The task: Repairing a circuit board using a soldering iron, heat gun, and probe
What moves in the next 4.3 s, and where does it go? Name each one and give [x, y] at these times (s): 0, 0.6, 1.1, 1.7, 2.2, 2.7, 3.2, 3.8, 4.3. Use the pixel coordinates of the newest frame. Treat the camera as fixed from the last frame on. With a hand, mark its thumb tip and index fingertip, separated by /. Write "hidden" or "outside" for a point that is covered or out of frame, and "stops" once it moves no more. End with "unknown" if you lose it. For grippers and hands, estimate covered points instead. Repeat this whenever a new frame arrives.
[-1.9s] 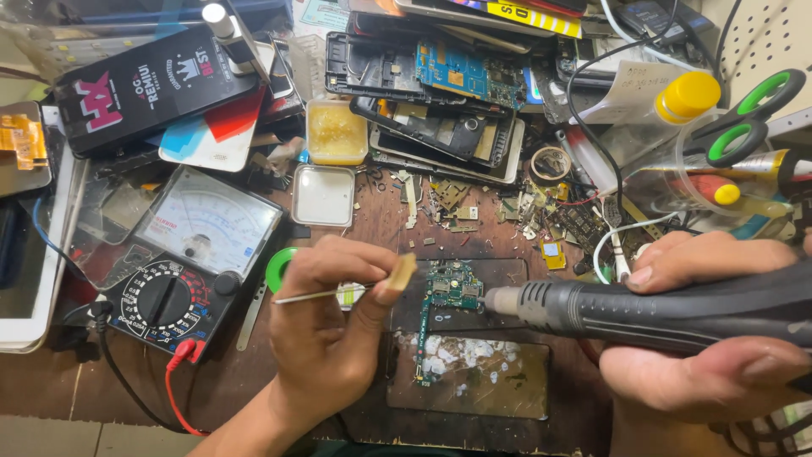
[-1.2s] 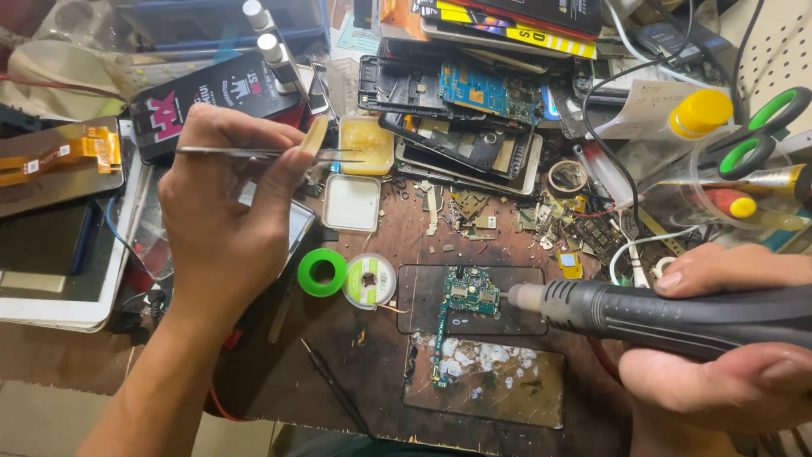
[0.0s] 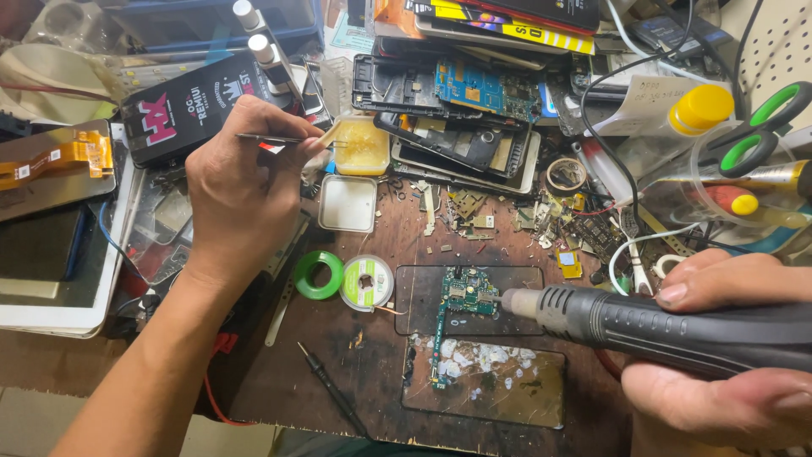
black hot air gun: [666, 330] [664, 331] [663, 332] [665, 332] [657, 331] [655, 322] [661, 316] [668, 315] [670, 313]
metal tweezers: [289, 141] [293, 142] [289, 141] [299, 144] [295, 146] [287, 140] [404, 269] [430, 284] [432, 284]
left hand: [311, 134]/[299, 141] [318, 135]/[306, 145] [313, 136]/[300, 139] [324, 138]/[312, 147] [322, 136]/[309, 147] [324, 137]/[307, 147] [438, 264]/[430, 267] [457, 285]/[456, 284] [458, 285]/[453, 285]
right hand: outside/[710, 331] outside/[706, 334] outside/[699, 336] outside/[705, 331] [799, 378]/[697, 333] [795, 376]/[703, 325] [784, 335]/[703, 310] outside/[714, 316] [801, 352]/[714, 312]

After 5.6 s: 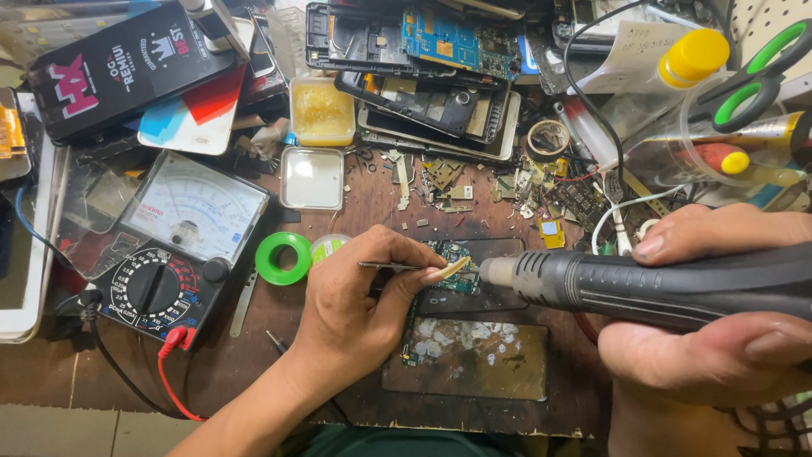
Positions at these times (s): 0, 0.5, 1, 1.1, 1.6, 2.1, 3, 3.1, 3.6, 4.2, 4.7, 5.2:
black hot air gun: [655, 287] [657, 289] [652, 293] [658, 292] [653, 295] [661, 290] [676, 301] [680, 296] [705, 301] [681, 279] [658, 297] [660, 293]
metal tweezers: [406, 268] [387, 262] [388, 265] [391, 267] [394, 271] [396, 270] [389, 256] [397, 256] [402, 255] [396, 254] [384, 264] [395, 271]
left hand: [432, 267]/[429, 268] [414, 261]/[410, 259] [416, 264]/[407, 266] [417, 266]/[408, 268] [420, 269]/[413, 270] [426, 271]/[417, 269] [414, 251]/[406, 246] [422, 253]/[416, 250] [422, 251]/[421, 250] [414, 254]/[411, 249] [410, 257]/[408, 249] [416, 266]/[415, 268]
right hand: [793, 315]/[711, 282] [799, 329]/[696, 285] [774, 331]/[671, 273] [781, 331]/[673, 264] [774, 335]/[679, 273] [788, 336]/[710, 277] [797, 336]/[698, 250] [808, 333]/[778, 230] [782, 339]/[687, 291] [801, 309]/[675, 267] [782, 339]/[738, 287] [780, 338]/[694, 295]

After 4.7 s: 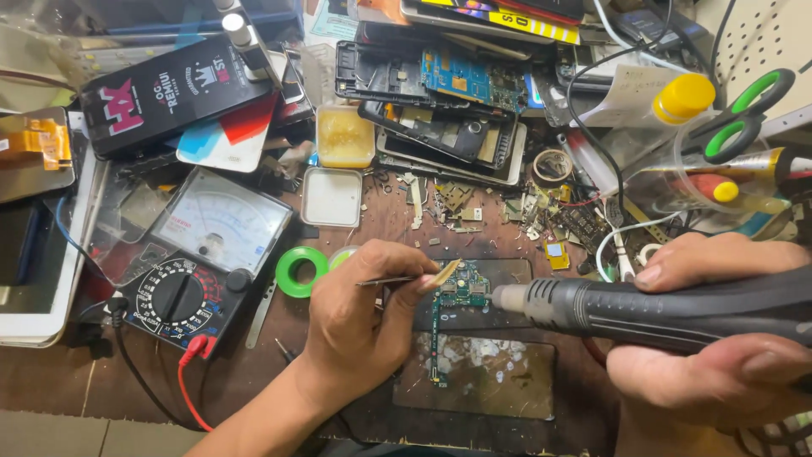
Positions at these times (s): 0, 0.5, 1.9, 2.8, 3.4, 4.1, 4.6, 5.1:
black hot air gun: [660, 312] [662, 309] [669, 302] [674, 298] [664, 302] [669, 305] [672, 298] [667, 309]
metal tweezers: [402, 279] [413, 286] [409, 284] [412, 289] [416, 289] [413, 288] stops
left hand: [426, 273]/[425, 266] [433, 282]/[431, 284] [434, 284]/[423, 274] [428, 290]/[435, 278] [436, 292]/[440, 279] [437, 292]/[438, 274] stops
right hand: [772, 348]/[731, 305] [769, 346]/[692, 313] [759, 331]/[684, 288] [742, 306]/[636, 292] [718, 310]/[621, 295] [715, 310]/[626, 295] [722, 306]/[632, 293] [719, 314]/[618, 289]

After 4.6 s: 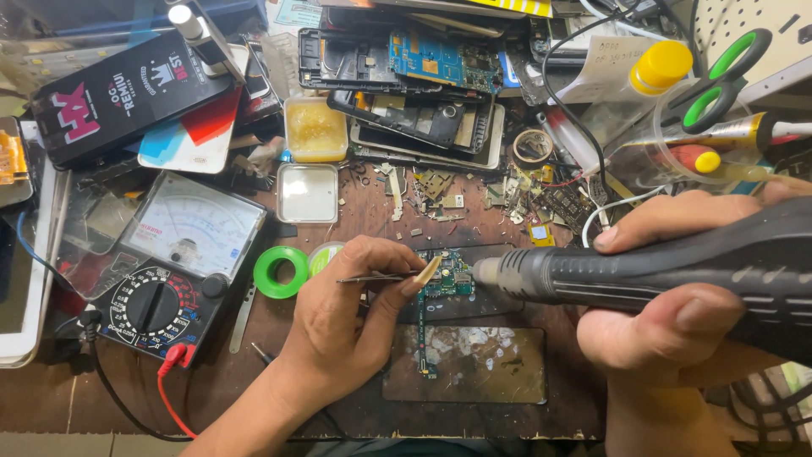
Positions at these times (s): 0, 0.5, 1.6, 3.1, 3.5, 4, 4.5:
right hand: [698, 282]/[612, 272] [694, 290]/[598, 270] [710, 287]/[613, 266] [703, 277]/[612, 263] [717, 287]/[615, 264] [734, 284]/[629, 260] [713, 275]/[614, 266]

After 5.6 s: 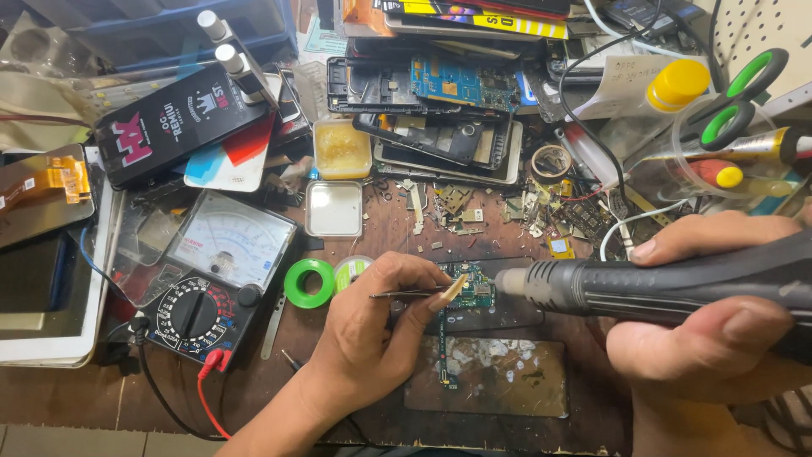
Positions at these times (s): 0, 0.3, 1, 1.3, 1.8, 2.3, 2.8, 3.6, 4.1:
right hand: [741, 300]/[659, 280] [739, 301]/[673, 281] [740, 295]/[643, 275] [731, 299]/[643, 285] [719, 320]/[666, 289] [728, 313]/[653, 291] [729, 301]/[637, 282] [686, 295]/[625, 276] [753, 314]/[667, 279]

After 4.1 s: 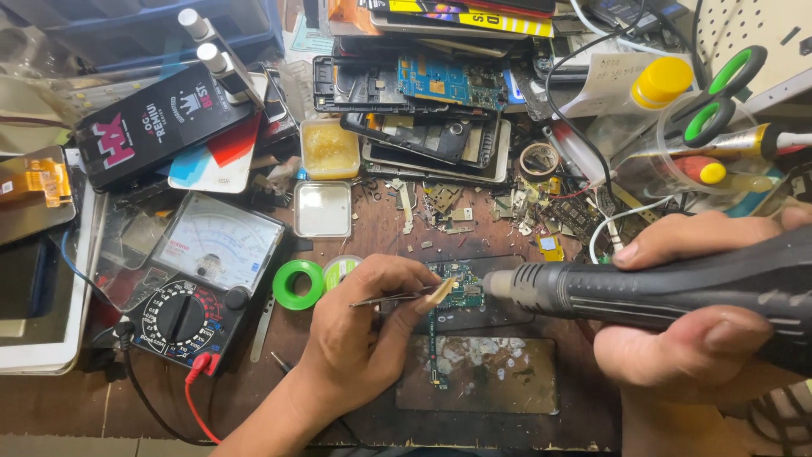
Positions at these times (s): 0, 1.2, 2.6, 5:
black hot air gun: [655, 291] [689, 290] [691, 287] hidden
metal tweezers: [397, 298] [352, 324] [360, 264] [350, 259]
left hand: [423, 297]/[416, 287] [361, 298]/[378, 273] [352, 262]/[363, 256] unknown
right hand: [732, 309]/[652, 275] [726, 290]/[637, 282] [743, 313]/[686, 285] unknown

